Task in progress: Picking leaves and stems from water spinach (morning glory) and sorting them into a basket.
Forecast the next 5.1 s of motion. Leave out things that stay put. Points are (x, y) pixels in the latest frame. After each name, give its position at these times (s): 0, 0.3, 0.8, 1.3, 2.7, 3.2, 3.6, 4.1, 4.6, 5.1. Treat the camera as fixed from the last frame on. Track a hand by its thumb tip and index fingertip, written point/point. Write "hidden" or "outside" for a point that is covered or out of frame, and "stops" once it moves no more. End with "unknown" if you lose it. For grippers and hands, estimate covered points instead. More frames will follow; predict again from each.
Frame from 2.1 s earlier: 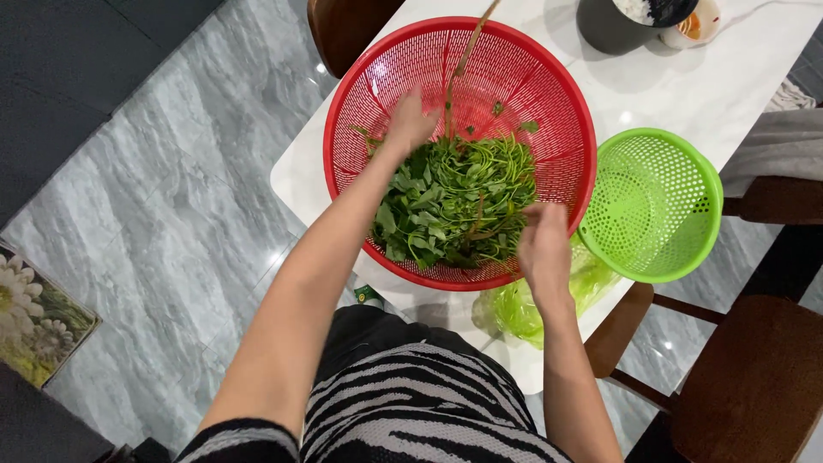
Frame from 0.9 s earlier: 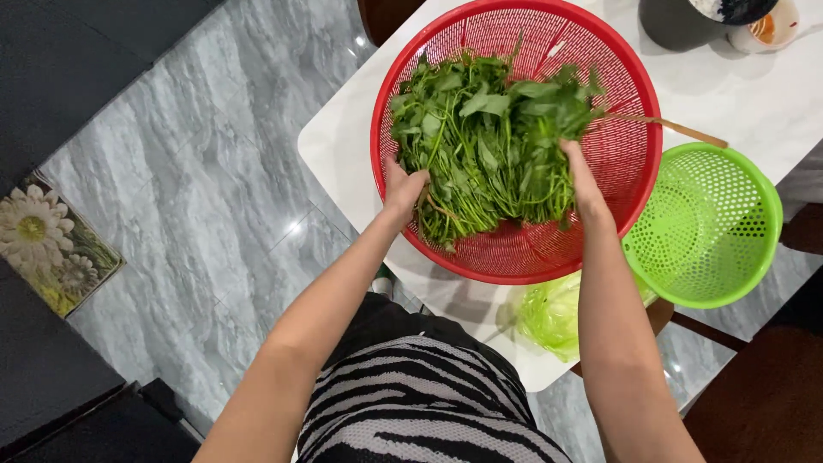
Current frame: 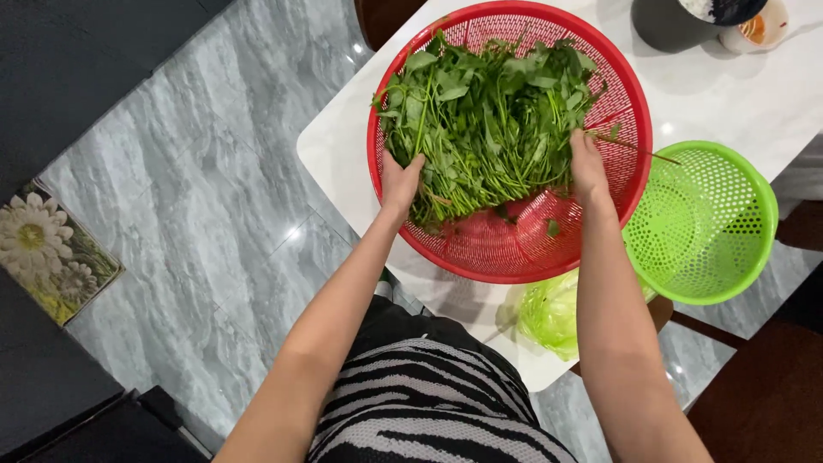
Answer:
leafy water spinach stalk: hidden hidden (562, 104) (478, 113) (486, 123) hidden hidden hidden hidden hidden
leafy water spinach stalk: hidden hidden hidden hidden hidden (607, 125) (501, 115) (460, 130) (425, 121) (442, 148)
left hand: (421, 157)/(400, 144) (422, 180)/(387, 131) (439, 215)/(448, 185) (490, 138)/(492, 132) (436, 162)/(429, 161) (445, 163)/(413, 134) (495, 138)/(503, 130) (451, 153)/(465, 149) (439, 150)/(442, 146) (430, 135)/(437, 135)
right hand: (579, 129)/(586, 132) (585, 137)/(590, 135) (559, 135)/(566, 137) (492, 174)/(503, 164) (555, 162)/(552, 153) (605, 161)/(601, 153) (522, 171)/(512, 163) (474, 182)/(468, 184) (494, 206)/(500, 189) (516, 181)/(511, 180)

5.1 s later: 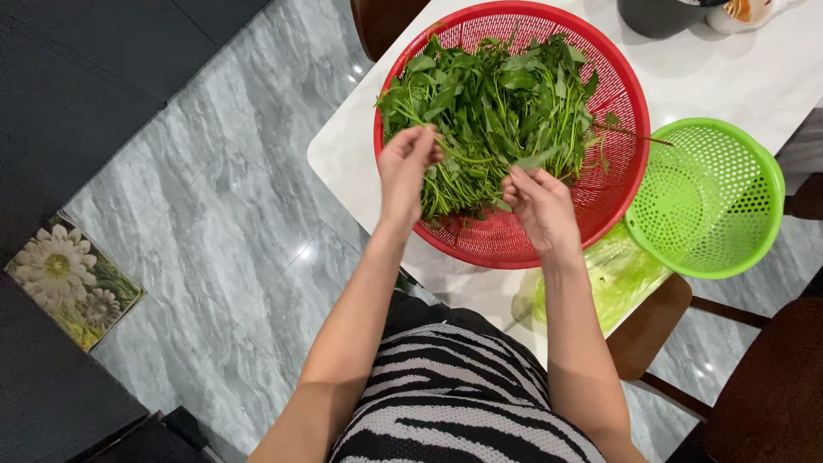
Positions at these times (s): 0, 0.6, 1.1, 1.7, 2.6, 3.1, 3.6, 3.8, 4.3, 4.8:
yellow-green plastic bag: (604, 277) (604, 277) (604, 277) (574, 276) (559, 280) (554, 288) (546, 284) (542, 278) stops
leafy water spinach stalk: (444, 144) (473, 165) (575, 176) hidden hidden hidden hidden hidden hidden hidden
left hand: (432, 132)/(439, 133) (444, 147)/(453, 145) (548, 217)/(551, 210) (517, 284)/(527, 252) (507, 294)/(510, 251) (502, 277)/(508, 267) (507, 294)/(497, 243) (488, 253)/(484, 252) (423, 179)/(428, 172) (434, 136)/(427, 137)
right hand: (517, 169)/(512, 169) (503, 175)/(500, 174) (561, 210)/(545, 203) (580, 281)/(580, 263) (559, 299)/(587, 257) (569, 316)/(565, 271) (551, 307)/(555, 271) (552, 228)/(557, 217) (447, 164)/(451, 161) (460, 171)/(461, 166)

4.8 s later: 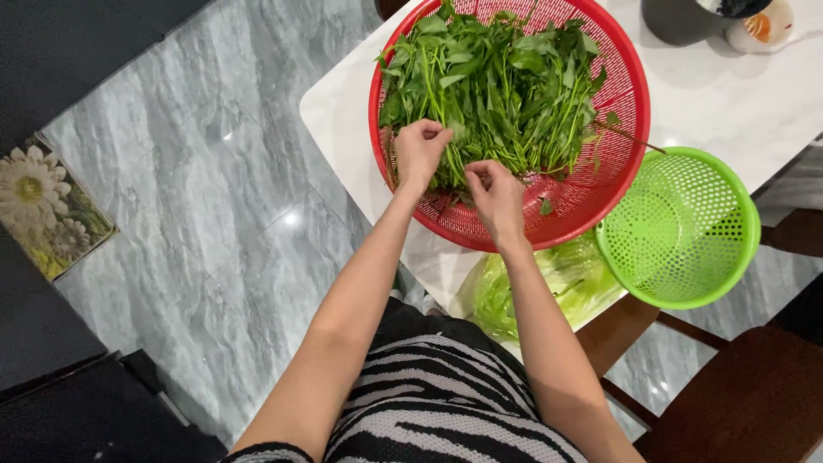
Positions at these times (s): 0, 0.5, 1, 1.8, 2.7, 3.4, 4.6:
leafy water spinach stalk: (444, 122) (448, 153) (417, 143) hidden hidden hidden hidden
left hand: (448, 131)/(439, 130) (441, 151)/(448, 149) (424, 145)/(428, 146) (474, 173)/(474, 172) (457, 140)/(461, 138) (469, 162)/(478, 153) (504, 296)/(510, 268)
right hand: (470, 173)/(471, 167) (470, 145)/(461, 138) (506, 167)/(503, 160) (490, 161)/(490, 156) (491, 193)/(489, 185) (527, 172)/(522, 158) (549, 287)/(562, 286)

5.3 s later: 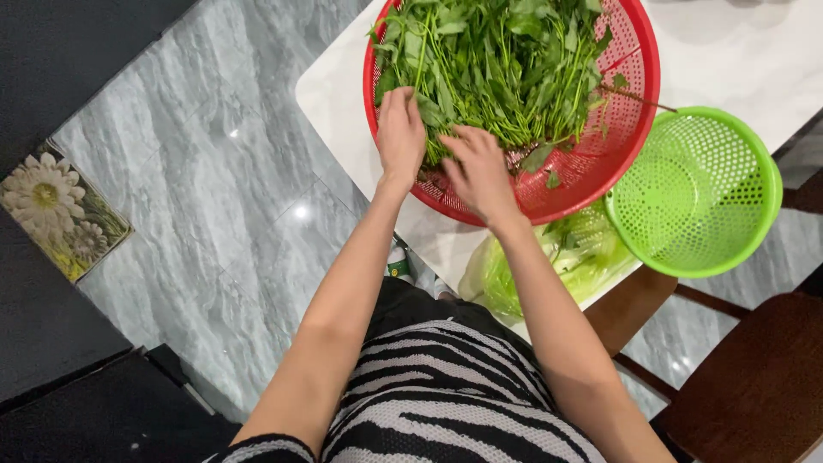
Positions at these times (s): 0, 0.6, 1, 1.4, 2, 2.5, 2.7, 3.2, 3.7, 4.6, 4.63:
thin water spinach stem: hidden hidden (458, 108) (585, 23) (730, 40) (730, 40) (730, 40) (730, 40) (664, 16) hidden hidden
left hand: (412, 101)/(410, 92) (429, 77)/(427, 77) (472, 165)/(472, 168) (438, 103)/(435, 91) (369, 99)/(355, 93) (371, 83)/(370, 81) (384, 79)/(366, 68) (451, 83)/(429, 67) (527, 127)/(518, 93) (459, 129)/(457, 122) (456, 127)/(455, 120)
right hand: (448, 163)/(446, 135) (471, 161)/(479, 138) (469, 127)/(459, 122) (580, 84)/(564, 72) (560, 149)/(548, 137) (492, 198)/(485, 193) (521, 175)/(518, 173) (685, 55)/(679, 59) (631, 93)/(638, 91) (548, 108)/(547, 101) (542, 101)/(541, 94)

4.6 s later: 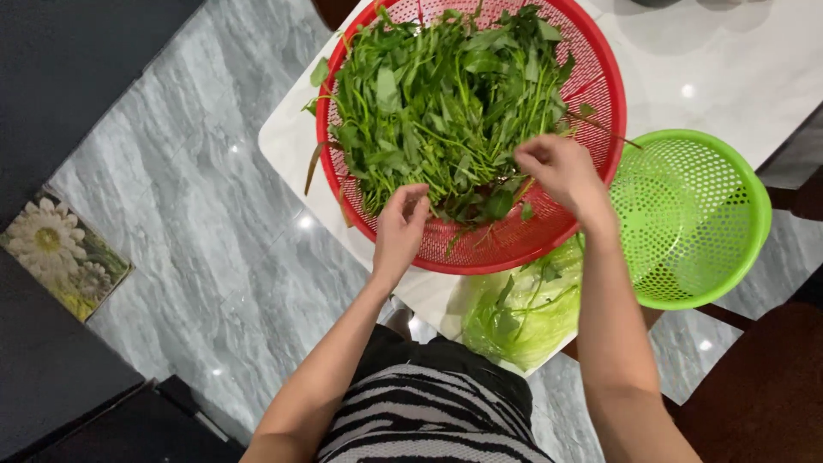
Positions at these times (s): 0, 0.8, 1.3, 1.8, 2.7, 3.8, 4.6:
small water spinach sprig: hidden hidden hidden hidden (465, 218) (637, 200) (626, 278)
water spinach leaf: hidden hidden hidden hidden hidden (700, 196) (573, 157)
left hand: (426, 199)/(425, 187) (434, 168)/(432, 138) (409, 167)/(407, 159) (395, 186)/(398, 180) (423, 192)/(433, 186) (472, 233)/(477, 230) (489, 234)/(488, 230)
right hand: (517, 163)/(517, 153) (470, 155)/(469, 142) (539, 123)/(532, 112) (528, 231)/(536, 206) (472, 221)/(474, 219) (656, 198)/(653, 190) (549, 193)/(551, 180)

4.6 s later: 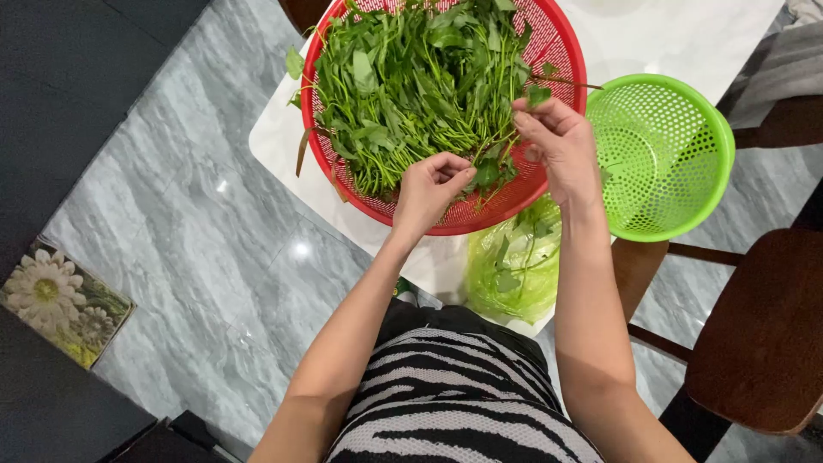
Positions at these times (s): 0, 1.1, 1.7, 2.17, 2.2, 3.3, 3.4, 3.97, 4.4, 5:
yellow-green plastic bag: (517, 262) (517, 262) (517, 262) (517, 262) (517, 262) (535, 243) (537, 242) (522, 243) (503, 246) (503, 246)
water spinach leaf: (536, 95) (554, 127) (615, 118) (628, 127) stops
left hand: (472, 172)/(470, 170) (456, 173)/(459, 171) (453, 150)/(452, 150) (472, 150)/(472, 149) (471, 150)/(472, 149) (500, 257)/(511, 246) (481, 258)/(496, 240) (474, 260)/(475, 223) (386, 181)/(387, 174) (367, 159)/(369, 151)
right hand: (518, 118)/(518, 107) (543, 119)/(554, 111) (586, 147)/(599, 125) (498, 177)/(497, 172) (496, 177)/(495, 172) (513, 267)/(518, 249) (506, 272)/(514, 251) (507, 259)/(505, 248) (427, 168)/(430, 163) (401, 142)/(402, 140)

